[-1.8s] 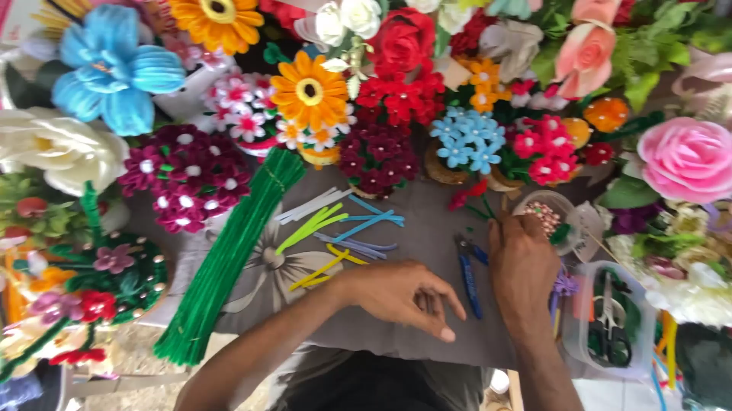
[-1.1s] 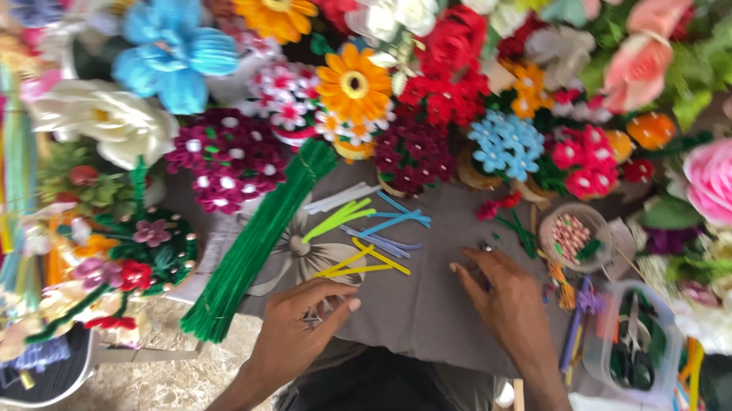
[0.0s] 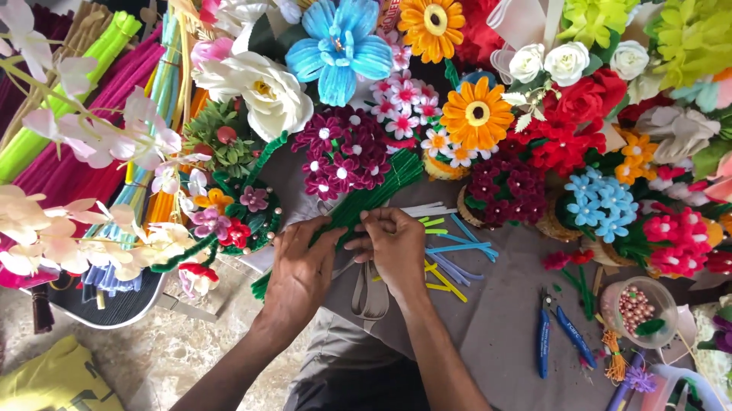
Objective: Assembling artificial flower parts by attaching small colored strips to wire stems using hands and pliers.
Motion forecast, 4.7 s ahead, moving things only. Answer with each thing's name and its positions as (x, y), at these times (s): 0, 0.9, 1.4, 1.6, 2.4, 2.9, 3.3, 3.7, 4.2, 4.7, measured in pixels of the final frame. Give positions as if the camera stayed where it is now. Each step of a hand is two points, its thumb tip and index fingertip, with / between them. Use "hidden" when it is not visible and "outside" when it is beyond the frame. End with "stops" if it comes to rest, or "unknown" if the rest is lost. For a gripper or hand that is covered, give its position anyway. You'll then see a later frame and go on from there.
single green pipe cleaner: hidden (410, 276) (469, 316) (484, 316) (481, 271) (512, 289) (511, 285) stops
left hand: (332, 242)/(344, 235) (351, 261)/(348, 233) (409, 317)/(411, 286) (494, 306)/(496, 301) (496, 278)/(503, 267) (520, 288)/(526, 287) (528, 303)/(529, 293) (527, 300)/(530, 298) (528, 301)/(529, 294) (528, 304)/(529, 300)
right hand: (364, 214)/(363, 218) (417, 235)/(411, 246) (473, 317)/(465, 326) (486, 327)/(474, 333) (565, 356)/(566, 362) (610, 327)/(605, 314) (542, 318)/(553, 302) (524, 320)/(530, 299) (526, 319)/(525, 306) (523, 320)/(525, 305)

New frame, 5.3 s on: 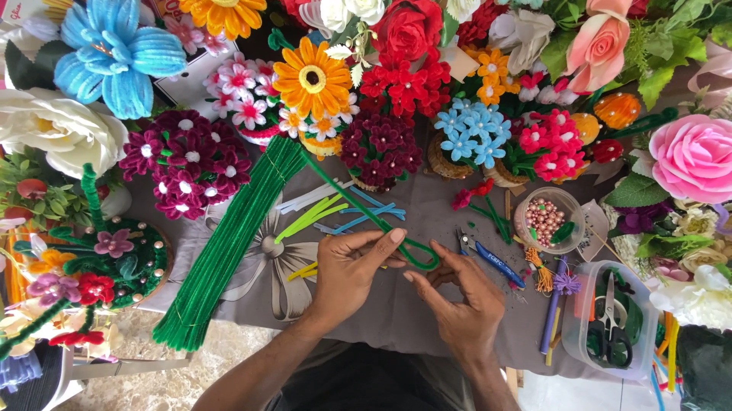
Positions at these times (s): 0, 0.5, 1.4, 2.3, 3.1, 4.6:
right hand: (410, 277)/(435, 243) (412, 275)/(431, 250) (425, 272)/(424, 259) (418, 273)/(417, 259) (410, 275)/(426, 255) (403, 291)/(414, 276)

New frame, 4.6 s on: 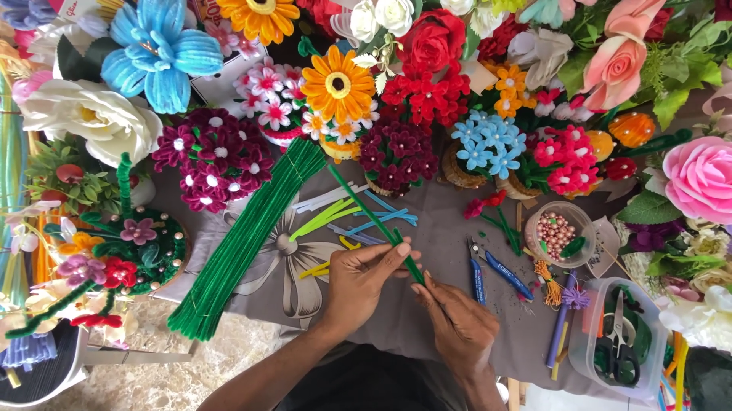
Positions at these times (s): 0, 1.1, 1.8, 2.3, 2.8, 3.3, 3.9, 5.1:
single green pipe cleaner: (392, 241) (426, 264) (437, 257) (434, 261) (435, 263) (444, 278) (463, 277) (499, 255)
left hand: (405, 251)/(414, 239) (432, 284)/(439, 282) (434, 272)/(443, 285) (429, 273)/(422, 298) (431, 273)/(436, 286) (439, 288)/(450, 298) (442, 280)/(446, 297) (417, 266)/(429, 244)
right hand: (414, 294)/(425, 280) (432, 275)/(428, 270) (443, 264)/(442, 266) (443, 263)/(440, 265) (442, 271)/(437, 267) (447, 282)/(441, 275) (463, 278)/(458, 278) (504, 258)/(494, 252)

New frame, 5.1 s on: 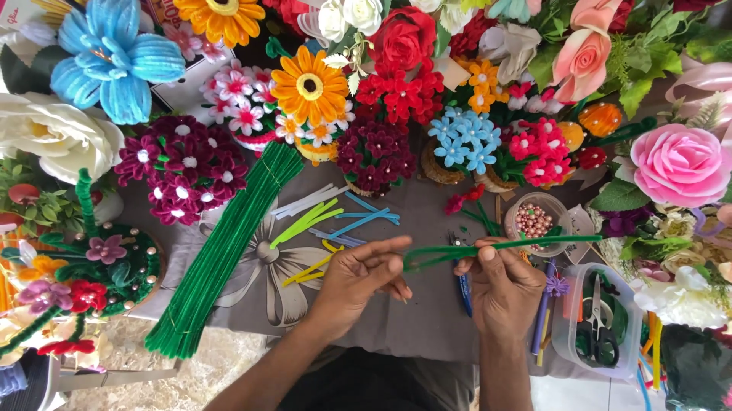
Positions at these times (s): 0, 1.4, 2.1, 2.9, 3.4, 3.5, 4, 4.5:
single green pipe cleaner: (480, 248) (471, 256) (448, 267) (444, 272) (445, 271) (445, 271) (441, 257) (440, 256)
left hand: (401, 265)/(411, 241) (407, 280)/(417, 271) (441, 279)/(443, 282) (438, 273)/(446, 292) (433, 274)/(441, 287) (435, 274)/(437, 287) (433, 264)/(434, 274) (436, 262)/(440, 270)
right hand: (485, 251)/(475, 245) (475, 255)/(472, 248) (439, 277)/(438, 268) (449, 264)/(449, 266) (449, 267)/(447, 267) (448, 266)/(445, 267) (450, 268)/(445, 254) (449, 263)/(455, 253)

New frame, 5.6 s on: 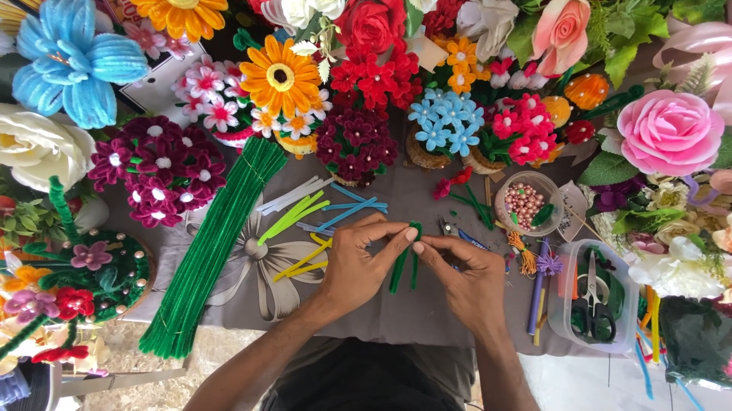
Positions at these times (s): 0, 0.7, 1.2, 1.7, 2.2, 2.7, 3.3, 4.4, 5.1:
single green pipe cleaner: (406, 253) (395, 257) (391, 236) (399, 248) (392, 252) (389, 251) (386, 248) (406, 229) (407, 229)
blue-handled cutting pliers: (462, 237) (462, 237) (462, 237) (462, 237) (462, 237) (462, 237) (461, 261) (443, 268) (444, 268)
left hand: (410, 230)/(416, 228) (412, 230)/(413, 217) (402, 211)/(404, 199) (401, 228)/(419, 223) (397, 227)/(412, 226) (399, 226)/(415, 228) (399, 222)/(415, 221) (408, 233)/(417, 233) (409, 234)/(418, 233)
right hand: (415, 247)/(416, 241) (406, 247)/(411, 238) (385, 263)/(384, 256) (390, 277)/(381, 287) (386, 282)/(378, 290) (444, 279)/(490, 239) (465, 283)/(451, 247) (464, 269)/(422, 264) (455, 264)/(427, 286)

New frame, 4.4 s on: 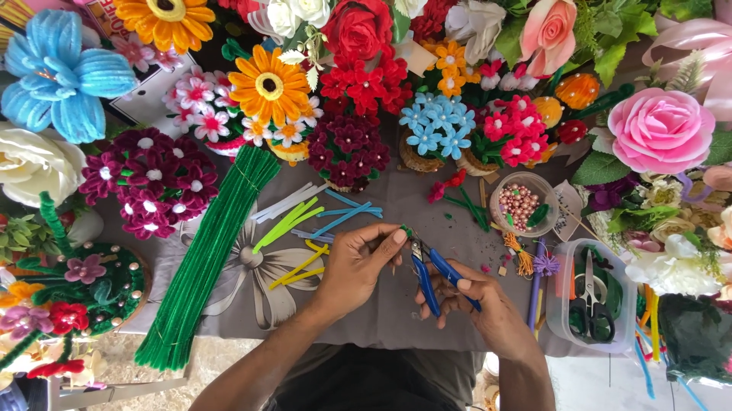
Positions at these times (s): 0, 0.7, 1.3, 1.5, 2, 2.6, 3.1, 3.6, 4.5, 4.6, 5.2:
single green pipe cleaner: (400, 233) (401, 233) (386, 243) (385, 239) (415, 245) (445, 264) (420, 248) stops
blue-handled cutting pliers: (433, 273) (433, 273) (448, 269) (452, 252) (469, 258) (482, 252) (470, 275) (464, 271) (465, 280) (468, 282) (556, 254)
left hand: (402, 237)/(412, 236) (403, 238)/(412, 237) (395, 224)/(409, 221) (385, 206)/(400, 198) (391, 227)/(403, 220) (450, 271)/(455, 259) (438, 243)/(440, 239) (441, 245)/(442, 236) (438, 250)/(441, 238) (439, 252)/(442, 239) (437, 252)/(434, 247)
right hand: (459, 272)/(418, 268) (450, 267)/(423, 290) (460, 272)/(426, 274) (419, 284)/(424, 262) (438, 272)/(448, 251) (460, 269)/(463, 244) (472, 278)/(444, 290) (468, 276)/(439, 272) (470, 274)/(447, 301) (470, 274)/(452, 305) (502, 267)/(536, 253)

